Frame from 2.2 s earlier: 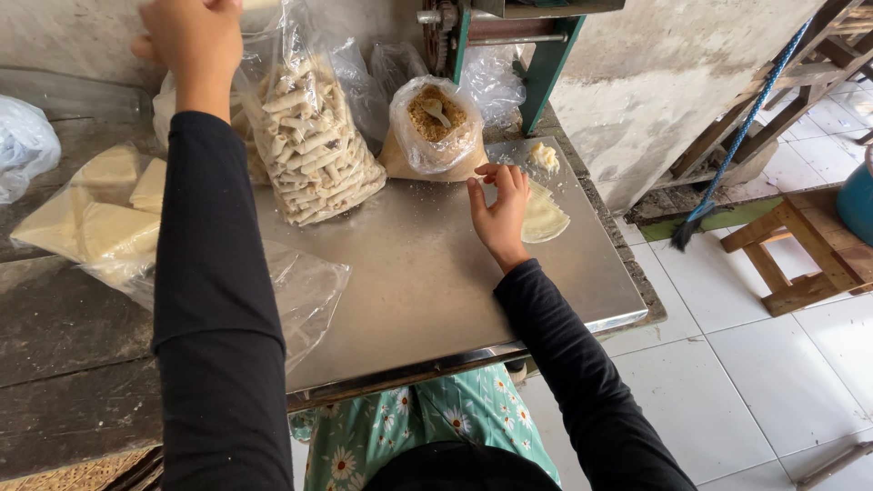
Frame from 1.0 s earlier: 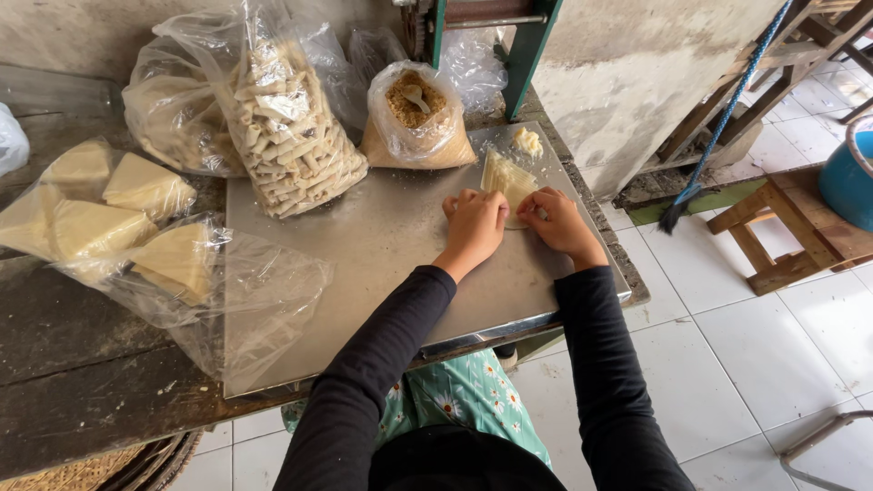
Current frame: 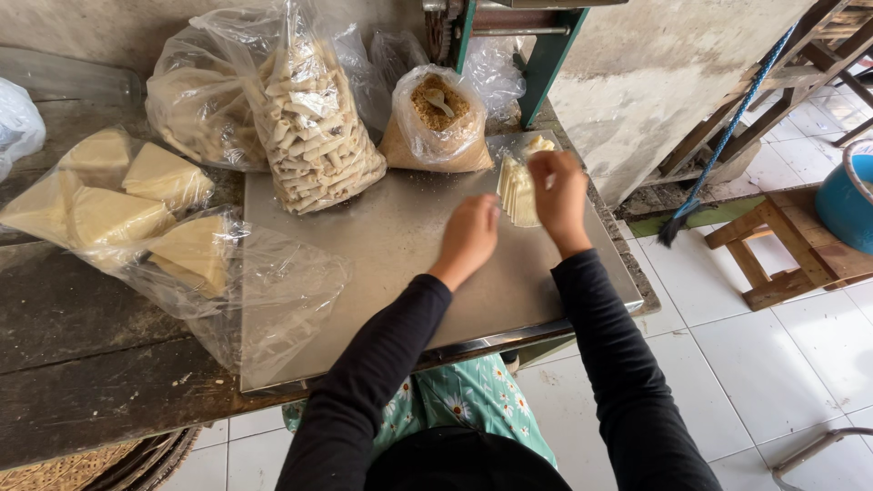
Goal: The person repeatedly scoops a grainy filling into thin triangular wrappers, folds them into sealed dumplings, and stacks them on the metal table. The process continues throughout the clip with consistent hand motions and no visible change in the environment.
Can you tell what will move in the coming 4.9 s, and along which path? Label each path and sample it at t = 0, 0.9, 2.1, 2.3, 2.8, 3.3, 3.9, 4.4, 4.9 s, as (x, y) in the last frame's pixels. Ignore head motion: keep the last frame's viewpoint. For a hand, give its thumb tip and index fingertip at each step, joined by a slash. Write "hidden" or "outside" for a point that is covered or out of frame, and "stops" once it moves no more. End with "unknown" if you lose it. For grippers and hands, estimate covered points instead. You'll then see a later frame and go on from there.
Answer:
small plastic spoon: (438, 101) (438, 101) (439, 83) (459, 70) (464, 96) (458, 87) (465, 93) (500, 158) (482, 226)
thin triangular wrapper: (527, 166) (469, 227) stops
left hand: (494, 210)/(494, 203) (449, 230)/(448, 215) stops
right hand: (531, 166)/(530, 163) (442, 108)/(458, 92) (444, 61)/(445, 64) (465, 34)/(469, 47) (476, 63)/(470, 74) (480, 62)/(473, 70) (505, 73)/(490, 77) (546, 147)/(532, 149) (515, 219)/(505, 218)

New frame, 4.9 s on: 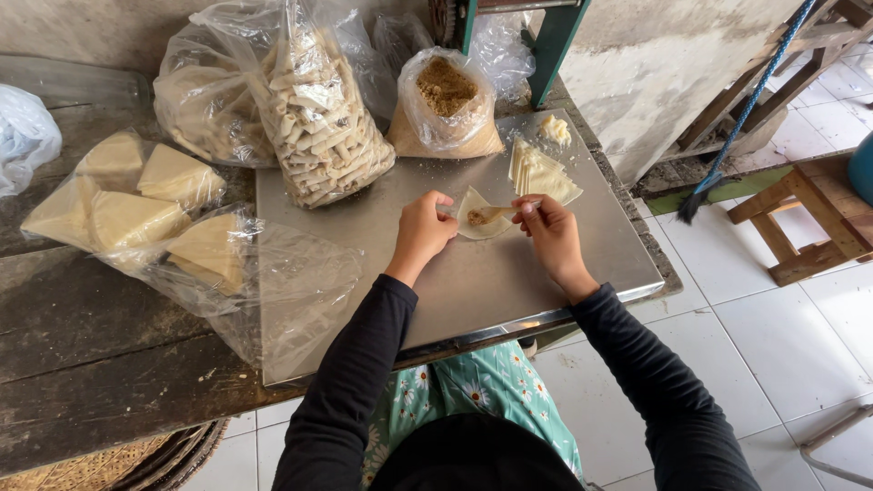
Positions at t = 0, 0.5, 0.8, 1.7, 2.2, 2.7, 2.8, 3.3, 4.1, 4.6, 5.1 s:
small plastic spoon: (491, 214) (488, 230) (505, 217) (444, 91) stops
thin triangular wrapper: (479, 218) (479, 219) (478, 219) (479, 216) (470, 209) stops
left hand: (453, 221)/(449, 204) (452, 221)/(449, 204) (453, 217)/(450, 203) (472, 224)/(464, 209) (470, 223)/(463, 216) (471, 229)/(466, 224) (469, 221)/(465, 219) (466, 219)/(459, 212) (465, 214)/(456, 213) (469, 210)/(463, 207) (465, 207)/(460, 204)
right hand: (525, 206)/(514, 205) (520, 248)/(511, 238) (529, 226)/(522, 219) (503, 219)/(513, 212) (484, 225)/(485, 219) (477, 239)/(475, 224) (480, 234)/(477, 222) (479, 220)/(481, 215) (473, 211)/(483, 208) (479, 211)/(480, 207) (476, 208)/(480, 201)

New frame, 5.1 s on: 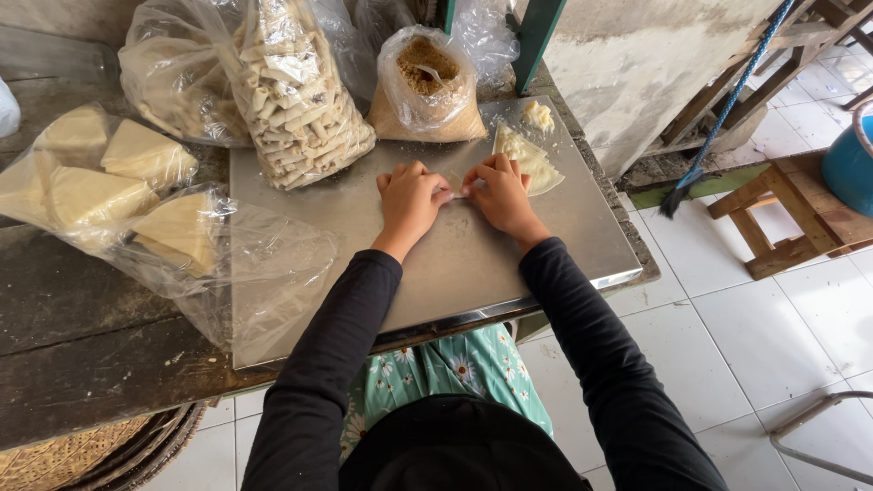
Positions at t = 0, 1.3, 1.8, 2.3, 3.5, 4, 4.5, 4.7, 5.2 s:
thin triangular wrapper: (457, 194) (458, 169) hidden hidden hidden hidden hidden hidden hidden
thin triangular wrapper: hidden hidden hidden hidden (527, 158) (562, 140) (483, 179) (448, 196) (448, 195)
left hand: (452, 195)/(447, 192) (462, 174)/(449, 165) unknown
right hand: (463, 197)/(467, 189) (494, 117)/(504, 121) (501, 118)/(509, 123) (528, 112)/(530, 126) (521, 195)/(524, 185) (580, 126)/(584, 129) (447, 194)/(448, 190) (451, 175)/(451, 170) (438, 83)/(442, 67)

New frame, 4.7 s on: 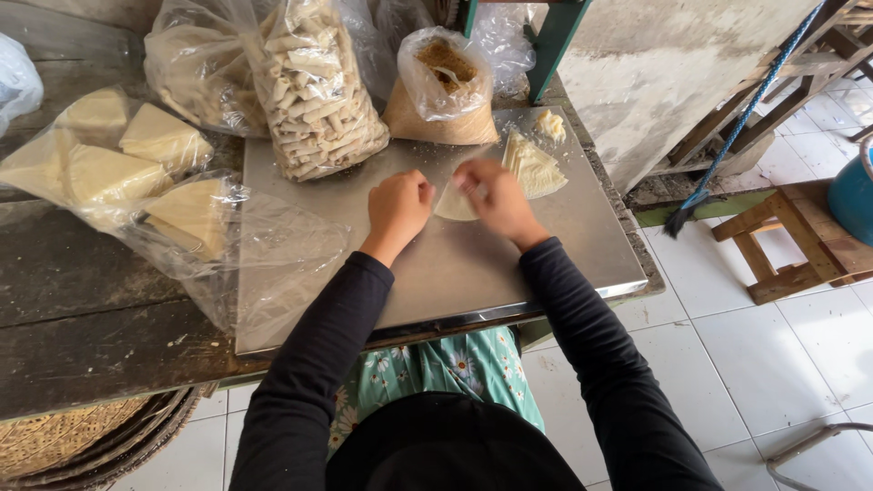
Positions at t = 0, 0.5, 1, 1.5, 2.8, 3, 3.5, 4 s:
small plastic spoon: (445, 76) (442, 76) (455, 73) (463, 54) (458, 208) (461, 214) (460, 211) (483, 211)
left hand: (431, 187)/(423, 190) (438, 212)/(422, 208) (433, 202)/(426, 196) stops
right hand: (461, 178)/(461, 174) (453, 88)/(458, 73) (476, 45)/(466, 53) (503, 40)/(489, 45) (476, 215)/(470, 207) (484, 223)/(476, 215) (481, 218)/(473, 209) (502, 223)/(495, 214)

